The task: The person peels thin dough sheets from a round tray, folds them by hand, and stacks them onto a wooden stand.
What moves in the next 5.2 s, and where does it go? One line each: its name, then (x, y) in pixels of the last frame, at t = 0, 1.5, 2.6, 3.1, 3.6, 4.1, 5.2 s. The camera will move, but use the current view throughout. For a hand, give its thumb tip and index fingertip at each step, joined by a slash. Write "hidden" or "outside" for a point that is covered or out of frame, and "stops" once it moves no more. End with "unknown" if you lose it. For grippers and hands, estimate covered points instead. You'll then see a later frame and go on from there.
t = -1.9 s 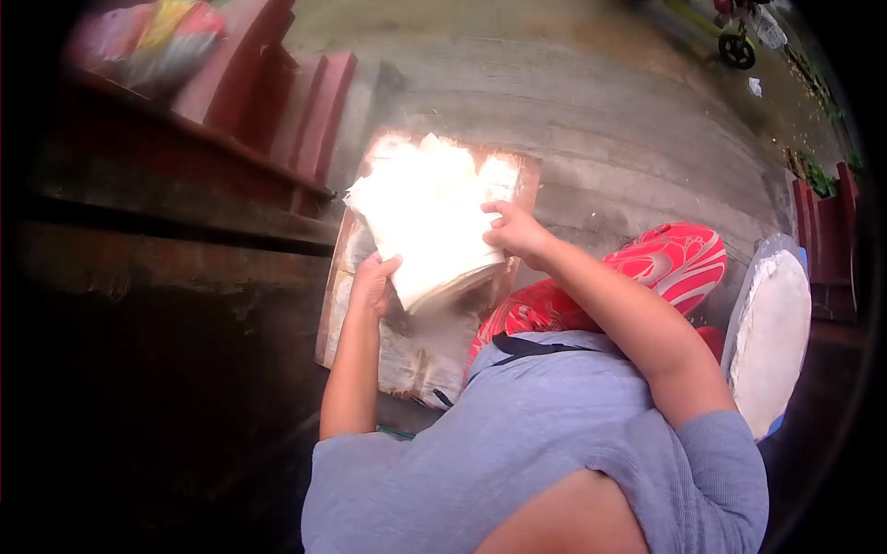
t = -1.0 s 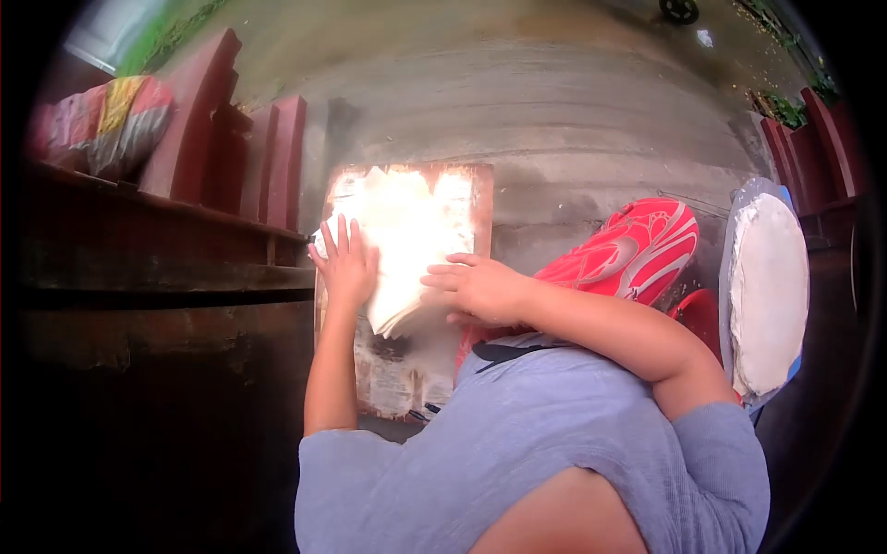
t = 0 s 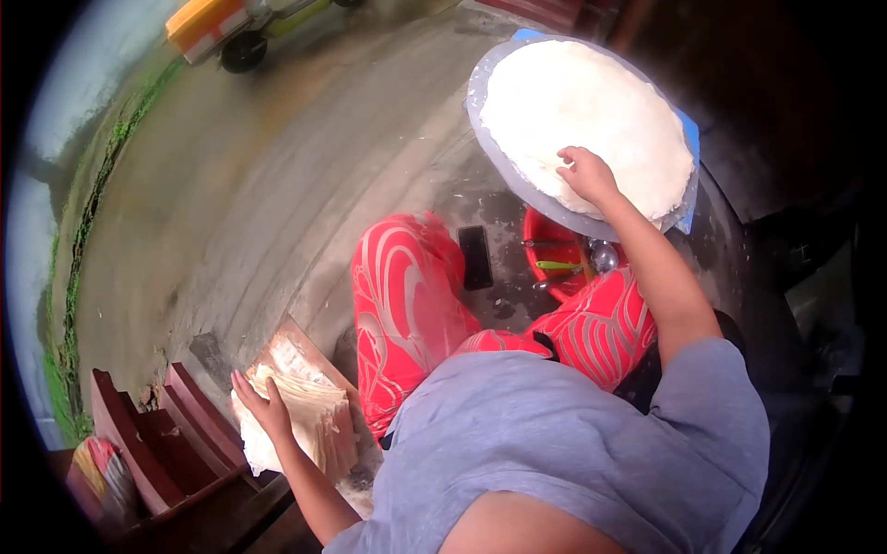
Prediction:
thin white dough sheet: (585, 125) (561, 104) (751, 118) (694, 81) (622, 183) (582, 147) (603, 96)
left hand: (264, 381)/(236, 371) (444, 259)/(410, 215) (657, 47)/(663, 54) (566, 56)/(563, 47) (516, 241)/(520, 243) (502, 261)/(519, 265) (431, 102)/(447, 106)
right hand: (561, 171)/(562, 157) (587, 70)/(591, 82) (824, 113)/(818, 106) (787, 153)/(781, 138) (704, 237)/(699, 223) (573, 88)/(566, 89) (702, 82)/(696, 83)

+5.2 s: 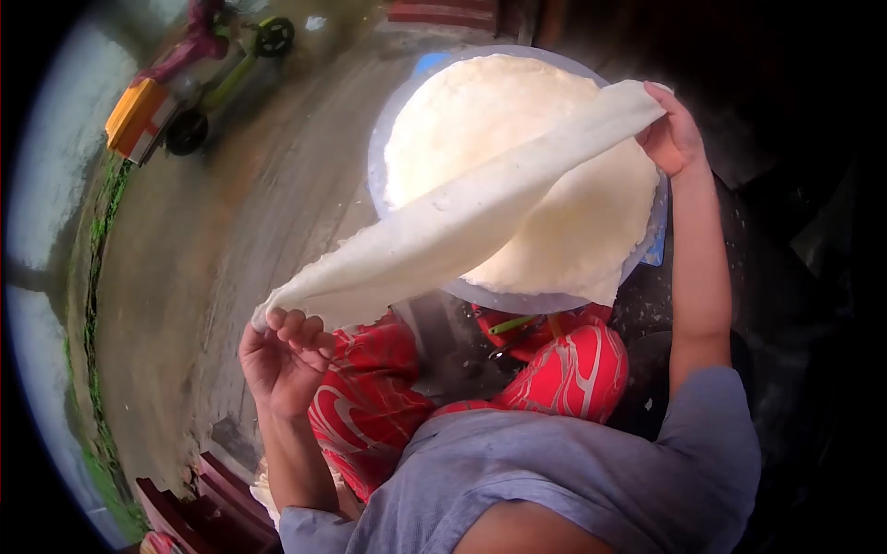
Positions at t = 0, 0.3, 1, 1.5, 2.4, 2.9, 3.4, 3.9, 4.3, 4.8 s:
thin white dough sheet: (464, 215) (506, 123) (545, 189) (557, 191) (565, 191) (560, 193) (567, 191) (529, 190) (515, 193) (527, 191)
left hand: (261, 317)/(271, 324) (315, 142)/(318, 135) (404, 247)/(394, 236) (480, 165)/(482, 155) (566, 211)/(572, 182) (525, 137)/(528, 129) (615, 263)/(616, 224) (584, 304)/(591, 284) (432, 234)/(404, 249) (428, 221)/(423, 229)
right hand: (646, 84)/(638, 88) (676, 40)/(669, 45) (678, 229)/(673, 222) (679, 233)/(675, 227) (658, 235)/(655, 232) (662, 237)/(660, 232) (672, 224)/(659, 222) (549, 240)/(552, 202) (564, 191)/(578, 162) (511, 262)/(497, 240)

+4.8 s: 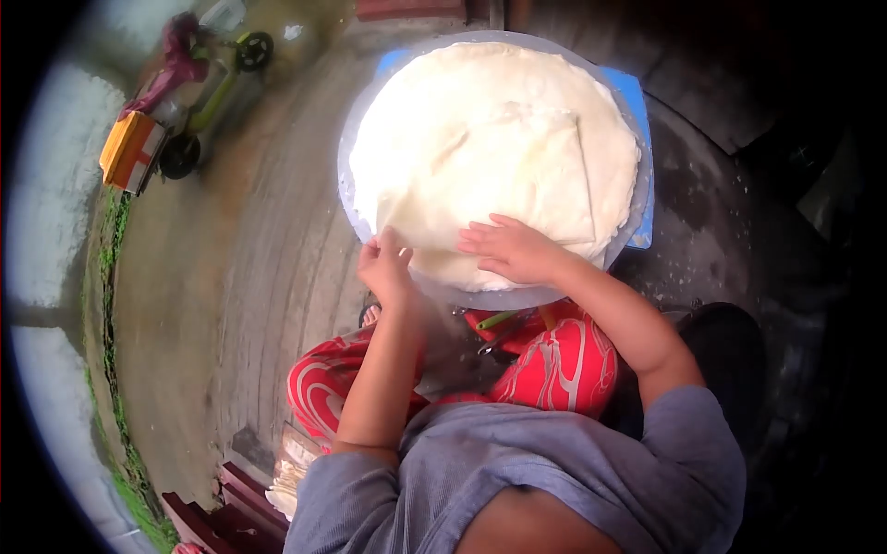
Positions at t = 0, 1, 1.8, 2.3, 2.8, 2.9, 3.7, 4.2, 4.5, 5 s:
thin white dough sheet: (492, 183) (526, 176) (269, 515) (311, 523) (305, 517) stops
left hand: (389, 227)/(387, 236) (528, 235)/(521, 202) (265, 537)/(257, 507) (325, 542)/(321, 535) (305, 523)/(288, 519) (294, 504)/(277, 498) (267, 481)/(259, 471) (316, 406)/(312, 387) (392, 329)/(386, 300) (412, 244)/(409, 243)
right hand: (479, 261)/(463, 239) (555, 185)/(560, 173) (233, 521)/(219, 491) (311, 513)/(303, 503) (332, 537)/(323, 536) (348, 533)/(336, 533) (421, 265)/(427, 258) (400, 237)/(409, 235) (420, 214)/(424, 209) (413, 225)/(410, 211)

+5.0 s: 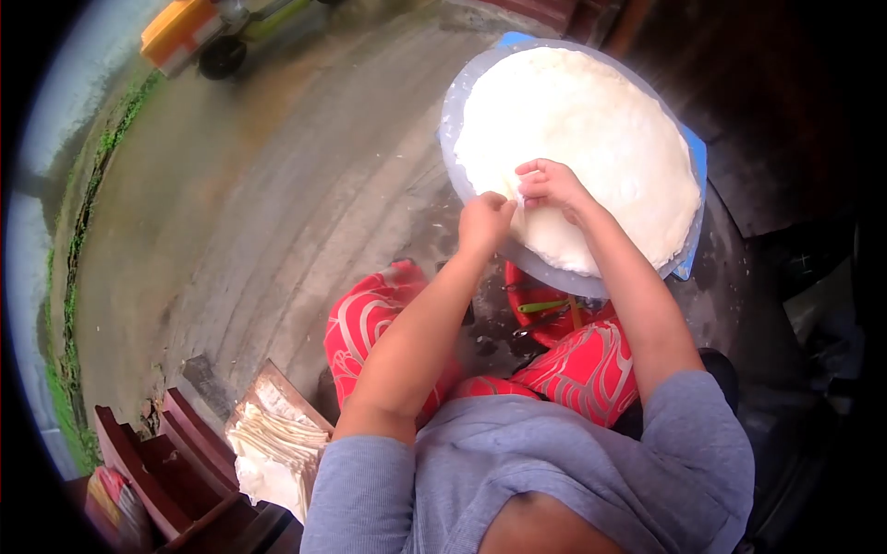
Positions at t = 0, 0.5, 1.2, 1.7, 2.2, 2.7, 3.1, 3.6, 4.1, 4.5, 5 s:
thin white dough sheet with small holes: (577, 155) (580, 155) (579, 153) (575, 155) (568, 150) (590, 156) (602, 165) (709, 225) (751, 227) (700, 117) (639, 235)
left hand: (514, 205)/(504, 204) (504, 187)/(499, 194) (512, 203)/(525, 170) (514, 234)/(529, 202) (514, 227)/(518, 193) (530, 242)/(542, 212) (559, 243)/(566, 218) (614, 236)/(641, 261) (684, 125)/(682, 124) (613, 28)/(607, 25) (520, 266)/(507, 260)
right hand: (523, 187)/(521, 174) (514, 195)/(510, 182) (521, 150)/(533, 147) (588, 137)/(590, 136) (555, 105)/(555, 104) (622, 149)/(623, 108) (649, 103)/(651, 107) (832, 246)/(822, 224) unknown

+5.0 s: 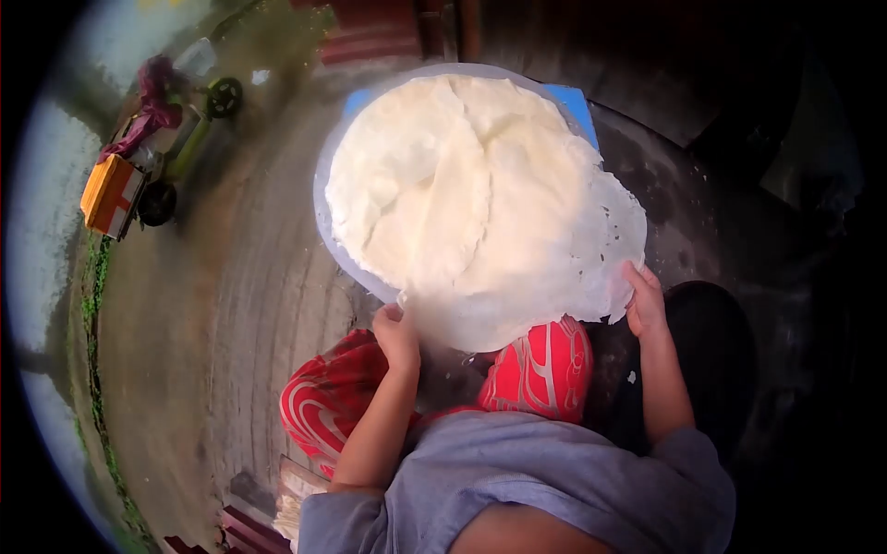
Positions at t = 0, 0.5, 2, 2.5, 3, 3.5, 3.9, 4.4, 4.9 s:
thin white dough sheet with small holes: (520, 229) (513, 222) (488, 231) (498, 240) (441, 215) (458, 206) (423, 216) (473, 141) (483, 206)
left hand: (420, 309)/(413, 307) (419, 270)/(415, 261) (391, 296)/(392, 301) (395, 327)/(407, 322) (391, 342)/(399, 336) (388, 337)/(385, 325) (260, 298)/(265, 301) (296, 214)/(300, 216) (418, 273)/(392, 250)
right hand: (627, 264)/(618, 255) (621, 260)/(613, 249) (623, 257)/(614, 247) (635, 248)/(625, 234) (461, 129)/(450, 137) (545, 145)/(550, 159) (609, 61)/(599, 70) (656, 113)/(643, 104) (608, 220)/(604, 220)

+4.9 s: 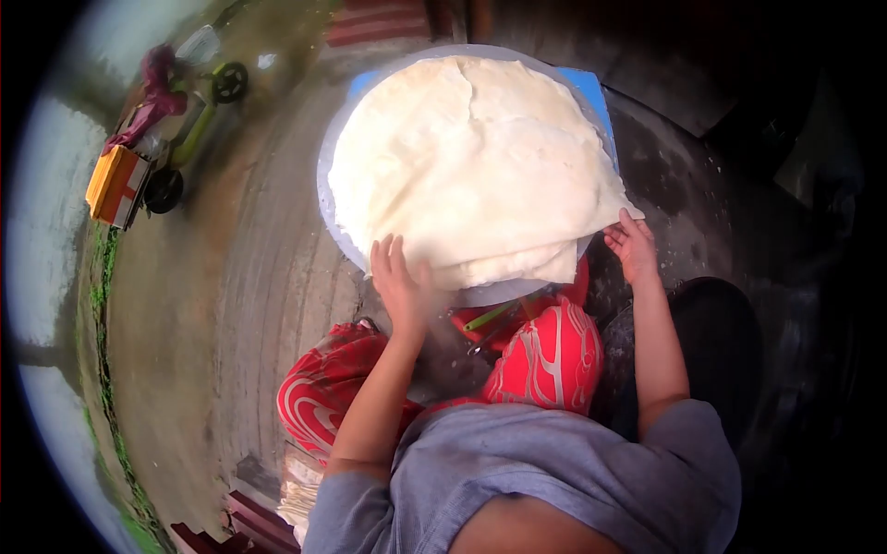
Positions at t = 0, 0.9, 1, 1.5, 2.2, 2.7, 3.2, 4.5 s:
thin white dough sheet with small holes: (492, 194) (464, 196) (459, 198) (449, 207) (502, 195) (466, 204) (505, 191) (383, 217)
left hand: (423, 263)/(396, 239) (507, 270)/(495, 235) (500, 273)/(491, 240) (374, 277)/(370, 279) (463, 208)/(458, 207) (355, 249)/(361, 243) (534, 238)/(531, 226) (341, 321)/(371, 299)
right hand: (622, 212)/(618, 211) (503, 166)/(505, 145) (501, 167)/(505, 141) (497, 197)/(493, 171) (515, 173)/(504, 169) (520, 181)/(513, 186) (512, 153)/(508, 158) (384, 171)/(386, 138)

